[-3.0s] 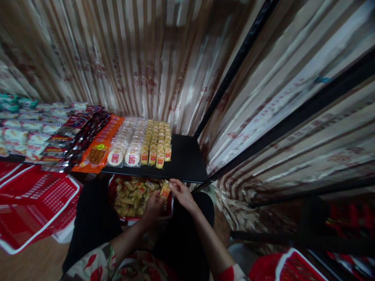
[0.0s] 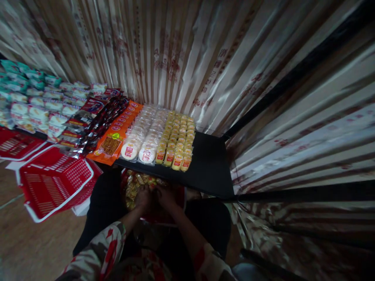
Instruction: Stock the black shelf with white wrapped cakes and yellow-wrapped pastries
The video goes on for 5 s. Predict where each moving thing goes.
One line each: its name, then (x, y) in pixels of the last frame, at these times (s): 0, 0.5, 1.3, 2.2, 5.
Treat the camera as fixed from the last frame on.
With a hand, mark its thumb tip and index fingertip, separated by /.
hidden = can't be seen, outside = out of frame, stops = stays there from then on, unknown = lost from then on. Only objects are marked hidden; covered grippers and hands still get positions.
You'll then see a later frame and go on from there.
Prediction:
yellow-wrapped pastry: hidden hidden (182, 176) hidden (200, 124)
left hand: (151, 191)/(150, 189) (148, 191)/(152, 189) (174, 168)/(180, 162) unknown
right hand: (159, 192)/(153, 189) (158, 191)/(154, 183) (182, 177)/(179, 171) unknown

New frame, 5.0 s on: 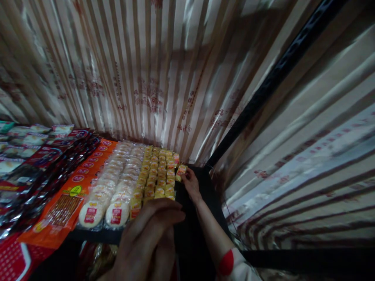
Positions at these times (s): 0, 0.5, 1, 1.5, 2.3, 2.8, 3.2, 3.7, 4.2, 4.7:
yellow-wrapped pastry: (181, 172) (187, 173) (189, 171) (189, 171) (189, 171) (189, 171) (189, 171) (189, 172) (186, 173) (185, 180)
left hand: (173, 228)/(186, 217) (177, 208)/(184, 201) (170, 192)/(174, 180) (169, 173)/(172, 169) (170, 175)/(170, 174) (169, 174)/(170, 174) (172, 175)/(174, 175) (171, 178)/(173, 180) stops
right hand: (183, 173)/(185, 168) (187, 173)/(192, 169) (178, 174)/(177, 171) (175, 181)/(172, 176) (180, 177)/(177, 176) (174, 185)/(174, 180) (174, 182)/(175, 179) (189, 174)/(193, 173) (185, 175)/(189, 172) (184, 175)/(186, 172)

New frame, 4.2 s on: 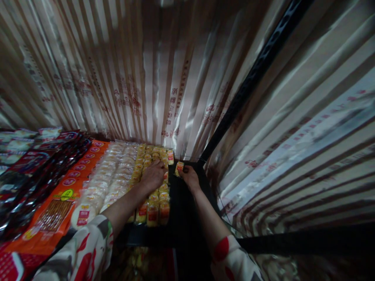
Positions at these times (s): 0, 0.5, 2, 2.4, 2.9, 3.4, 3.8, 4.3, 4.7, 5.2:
left hand: (164, 174)/(166, 176) (163, 174)/(165, 176) (156, 230)/(169, 224) (152, 254)/(166, 230) (154, 243)/(164, 224) (161, 242)/(167, 222) (159, 246)/(170, 228) (167, 236)/(171, 218) (164, 233)/(166, 222) (166, 235)/(170, 217)
right hand: (179, 171)/(183, 167) (178, 171)/(180, 167) (170, 181)/(166, 173) (172, 198)/(173, 187) (166, 196)/(164, 183) (166, 191)/(163, 182) (172, 189)/(166, 183) (177, 187)/(171, 179) (173, 181)/(167, 173) (175, 173)/(169, 166)

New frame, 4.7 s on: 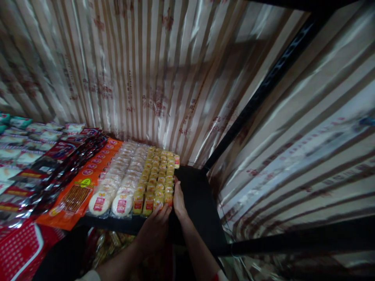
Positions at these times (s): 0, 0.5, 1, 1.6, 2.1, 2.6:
left hand: (168, 228)/(170, 218) (170, 229)/(174, 214) stops
right hand: (179, 181)/(174, 175) (181, 175)/(176, 169) (179, 168)/(171, 163) (176, 166)/(174, 163) (180, 170)/(177, 166) (177, 205)/(177, 199)

